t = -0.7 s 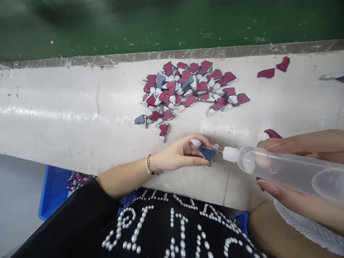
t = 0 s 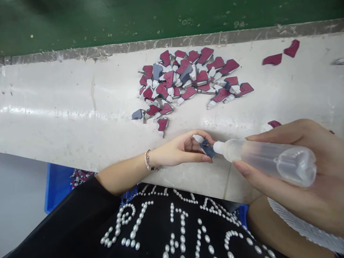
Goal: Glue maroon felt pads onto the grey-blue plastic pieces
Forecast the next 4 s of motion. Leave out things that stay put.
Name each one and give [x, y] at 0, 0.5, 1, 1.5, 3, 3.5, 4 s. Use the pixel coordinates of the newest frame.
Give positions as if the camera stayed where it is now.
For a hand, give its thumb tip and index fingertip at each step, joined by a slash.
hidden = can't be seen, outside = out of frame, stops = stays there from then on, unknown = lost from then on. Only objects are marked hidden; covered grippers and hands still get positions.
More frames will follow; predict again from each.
clear glue bottle: [269, 158] [270, 157] [271, 160] [266, 160] hidden hidden [269, 136]
left hand: [211, 161]/[212, 144] [210, 160]/[211, 143] [211, 159]/[211, 142] [211, 159]/[211, 143] [214, 164]/[219, 148] [212, 164]/[222, 144] [209, 161]/[206, 144]
right hand: [239, 159]/[258, 154] [237, 154]/[254, 149] [239, 160]/[254, 154] [236, 160]/[252, 151] unknown

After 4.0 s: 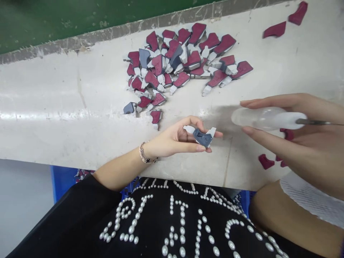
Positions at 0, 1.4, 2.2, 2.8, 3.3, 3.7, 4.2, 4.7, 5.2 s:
clear glue bottle: [269, 118] [242, 120] stops
grey-blue plastic piece: [202, 137] [196, 147] [199, 137] [200, 132] [200, 133] [197, 130] [199, 130] [201, 133] [206, 144]
maroon felt pad: [266, 161] hidden [246, 154] [214, 156] [228, 157] [280, 129] [270, 45] stops
maroon felt pad: [278, 109] [278, 109] [278, 109] [278, 109] [278, 109] [278, 109] [278, 109] [279, 134] [215, 165]
left hand: [205, 150]/[202, 134] [198, 165]/[194, 140] [205, 152]/[196, 134] [201, 144]/[199, 131] [202, 146]/[200, 131] [200, 140]/[196, 127] [200, 138]/[196, 128] [203, 144]/[199, 131] [209, 156]/[205, 145]

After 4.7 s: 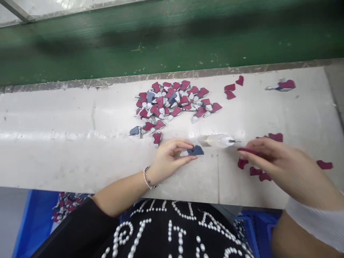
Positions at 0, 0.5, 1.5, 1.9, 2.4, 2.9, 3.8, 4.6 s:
grey-blue plastic piece: [194, 150] [199, 159] [198, 163] [199, 164] [197, 162] [196, 166] [196, 174] [185, 176]
maroon felt pad: [247, 151] [206, 174] [201, 164] [201, 166] [199, 163] [196, 170] hidden hidden
left hand: [196, 159]/[192, 149] [201, 169]/[198, 159] [203, 174]/[199, 163] [203, 177]/[199, 164] [201, 174]/[200, 161] [202, 176]/[202, 168] [207, 189]/[189, 188] [204, 185]/[197, 183]
right hand: [236, 152]/[240, 154] [211, 176]/[204, 166] [204, 161]/[212, 167] [204, 160]/[204, 165] [201, 166]/[197, 155] [206, 173]/[194, 163] [197, 178]/[204, 184] [196, 176]/[207, 187]

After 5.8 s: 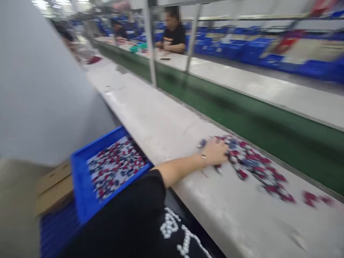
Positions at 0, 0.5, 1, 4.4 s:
left hand: [225, 155]/[225, 150] [230, 167]/[235, 154] [219, 168]/[221, 151] [211, 155]/[212, 152]

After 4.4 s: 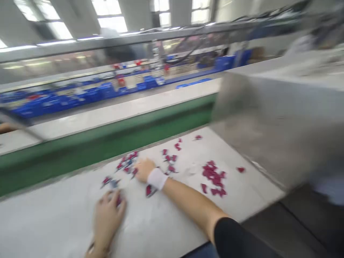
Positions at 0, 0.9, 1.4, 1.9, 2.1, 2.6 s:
handful of padded plastic pieces: [118, 199] outside outside hidden hidden hidden
left hand: [122, 197]/[123, 192] outside outside unknown

